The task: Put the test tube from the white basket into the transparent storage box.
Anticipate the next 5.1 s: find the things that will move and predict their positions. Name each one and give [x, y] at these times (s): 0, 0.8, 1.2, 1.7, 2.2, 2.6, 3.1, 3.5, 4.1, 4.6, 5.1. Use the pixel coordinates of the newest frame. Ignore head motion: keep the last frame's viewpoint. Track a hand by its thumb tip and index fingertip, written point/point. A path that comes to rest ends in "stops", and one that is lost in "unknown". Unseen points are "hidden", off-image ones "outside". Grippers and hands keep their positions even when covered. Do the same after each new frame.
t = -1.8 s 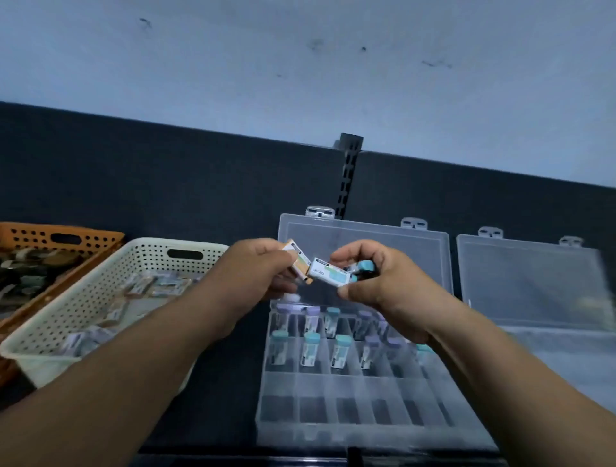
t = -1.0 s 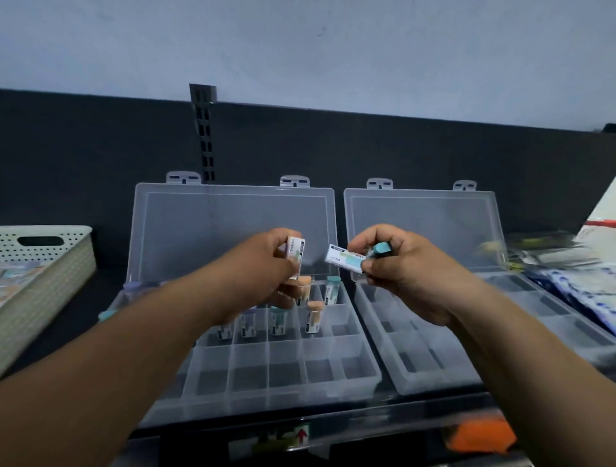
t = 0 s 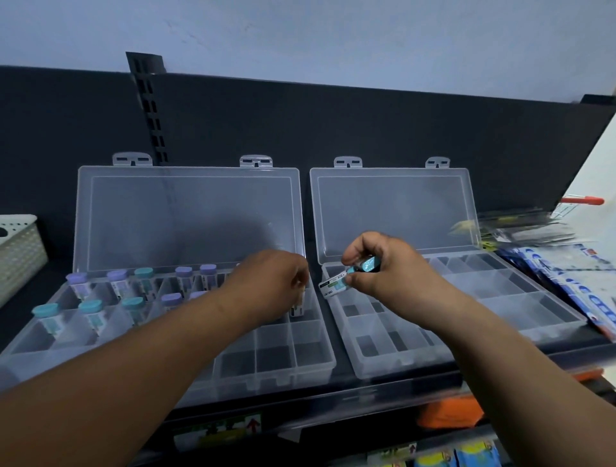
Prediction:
orange-capped tube: [297, 300] [273, 299] stops
teal-capped tube: [335, 284] [325, 271] [310, 315] [308, 333] [307, 335] [308, 329] stops
teal-capped tube: [368, 265] [281, 249] [264, 314] [275, 336] [272, 336] [276, 332] stops
left hand: [302, 286]/[307, 286] [279, 247]/[294, 264] [267, 309]/[269, 306] [281, 329]/[279, 329] [275, 330]/[275, 300] [133, 281]/[124, 230] outside outside outside outside outside
right hand: [344, 277]/[344, 262] [324, 243]/[317, 256] [306, 309]/[307, 302] [304, 322]/[303, 319] [300, 313]/[301, 298] [174, 270]/[170, 215] outside outside outside outside outside

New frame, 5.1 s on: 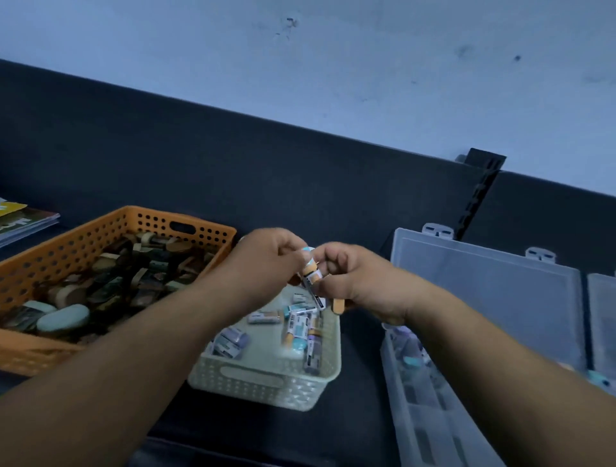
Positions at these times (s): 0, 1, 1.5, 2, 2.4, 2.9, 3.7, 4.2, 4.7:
teal-capped tube: [305, 254] [471, 392] [431, 420] [426, 423] stops
orange-capped tube: [313, 279] [519, 419] [467, 432] [464, 432] hidden hidden [465, 433] stops
orange-capped tube: [338, 302] [555, 436] [549, 431] [543, 426] [538, 422] [558, 396] [501, 437] [502, 443] [502, 443]
left hand: [307, 253]/[311, 256] [473, 374]/[482, 369] [437, 408]/[439, 405] [440, 420]/[435, 389] outside/[569, 423] [557, 408]/[564, 402] [430, 381]/[412, 338] [447, 380]/[434, 336] [254, 313]/[244, 279]
right hand: [312, 291]/[299, 274] [512, 395]/[515, 400] [468, 416]/[467, 422] [464, 425]/[462, 398] [539, 371]/[512, 379] [580, 405]/[581, 404] [503, 426]/[511, 437] [489, 399]/[484, 377] [283, 337]/[279, 301]

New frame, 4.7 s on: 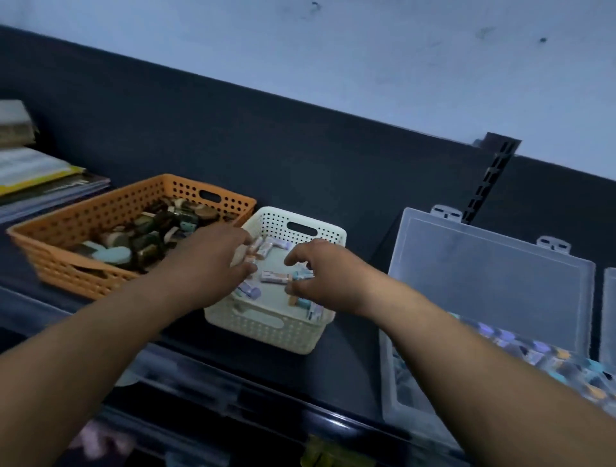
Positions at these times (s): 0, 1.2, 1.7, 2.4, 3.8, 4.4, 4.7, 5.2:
orange-capped tube: hidden [230, 254] [324, 258] [580, 351] [523, 416] [529, 413] [529, 418] [530, 425]
purple-capped tube: hidden hidden [339, 229] outside [560, 426] [561, 432] stops
teal-capped tube: hidden [254, 249] [349, 224] outside [606, 417] [611, 410] outside outside
left hand: [259, 262]/[254, 235] [231, 247]/[243, 232] [332, 266]/[325, 261] [544, 329]/[546, 324] [520, 388]/[523, 388] [535, 398]/[535, 381] outside outside
right hand: [283, 284]/[283, 257] [259, 263]/[262, 261] [349, 234]/[334, 221] outside [563, 407]/[562, 411] [563, 405]/[560, 407] [610, 415]/[605, 389] outside

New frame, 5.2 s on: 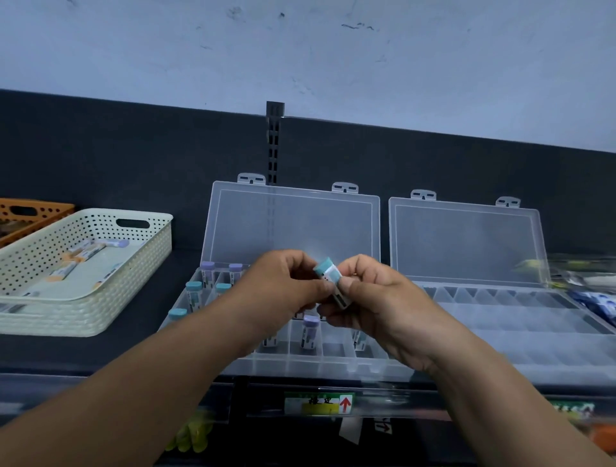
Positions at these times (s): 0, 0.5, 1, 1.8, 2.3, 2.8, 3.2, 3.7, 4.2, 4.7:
teal-capped tube: [333, 282] [345, 297] [334, 337] [326, 338] hidden hidden hidden hidden hidden hidden
orange-capped tube: hidden hidden hidden hidden hidden hidden hidden [29, 245] [31, 252] [19, 220]
orange-capped tube: hidden hidden hidden hidden hidden hidden hidden [84, 252] [83, 257] [43, 222]
left hand: [333, 286]/[333, 280] [339, 290]/[338, 286] [268, 298]/[264, 277] [153, 276]/[146, 242] [36, 246]/[37, 222] [31, 252]/[49, 224] [28, 254]/[47, 225] [31, 250]/[42, 225] [30, 252]/[43, 230] [31, 219]/[40, 211]
right hand: [336, 280]/[327, 284] [341, 283]/[344, 290] [327, 326]/[328, 324] [226, 281]/[222, 254] [72, 253]/[88, 222] [28, 284]/[83, 235] [63, 277]/[84, 237] [68, 271]/[91, 247] [65, 275]/[82, 265] [29, 242]/[41, 235]

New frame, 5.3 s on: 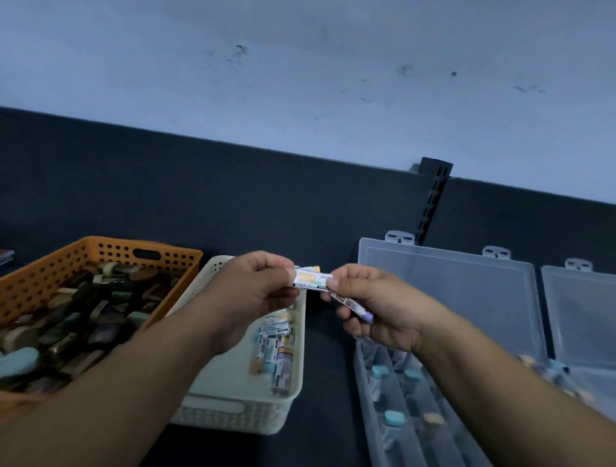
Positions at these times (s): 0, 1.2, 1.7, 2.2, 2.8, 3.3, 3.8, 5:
orange-capped tube: [306, 270] [400, 289] [400, 316] [384, 351] [380, 357] stops
orange-capped tube: [312, 280] [450, 302] [435, 339] [416, 356] [410, 363] stops
purple-capped tube: [351, 306] [480, 349] hidden hidden hidden hidden [449, 312] [440, 356]
left hand: [295, 275]/[297, 270] [400, 281]/[405, 289] [390, 303]/[397, 303] [389, 333]/[394, 333] [383, 344]/[386, 345] [381, 349]/[385, 342] [452, 327]/[448, 332] [391, 319]/[383, 299]
right hand: [324, 287]/[329, 286] [447, 313]/[436, 300] [434, 318]/[435, 324] [412, 341]/[416, 343] [405, 356]/[407, 358] [419, 340]/[413, 349] [440, 297]/[424, 269] [437, 337]/[448, 347]

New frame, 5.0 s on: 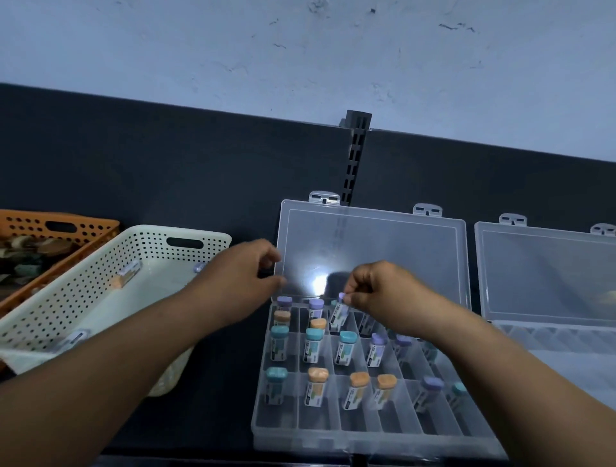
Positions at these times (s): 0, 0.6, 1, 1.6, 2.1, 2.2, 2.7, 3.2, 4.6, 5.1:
purple-capped tube: [339, 312] [341, 326] stops
orange-capped tube: hidden hidden hidden hidden hidden hidden hidden hidden [366, 291] [378, 308]
teal-capped tube: hidden hidden hidden hidden hidden hidden [125, 309] [120, 309] [413, 292] [415, 309]
left hand: [288, 277]/[284, 258] [249, 308]/[246, 274] [250, 307]/[247, 275] [121, 276]/[115, 240] [93, 288]/[94, 263] [93, 288]/[95, 265] [91, 289]/[96, 266] [91, 288]/[95, 264] [369, 268]/[371, 275] [380, 289]/[386, 293]
right hand: [339, 294]/[349, 303] [339, 316]/[340, 320] [343, 314]/[341, 318] [166, 275]/[167, 257] [153, 348]/[165, 290] [155, 343]/[160, 290] [97, 324]/[137, 293] [116, 327]/[116, 305] [409, 274]/[404, 277] [418, 297]/[422, 297]

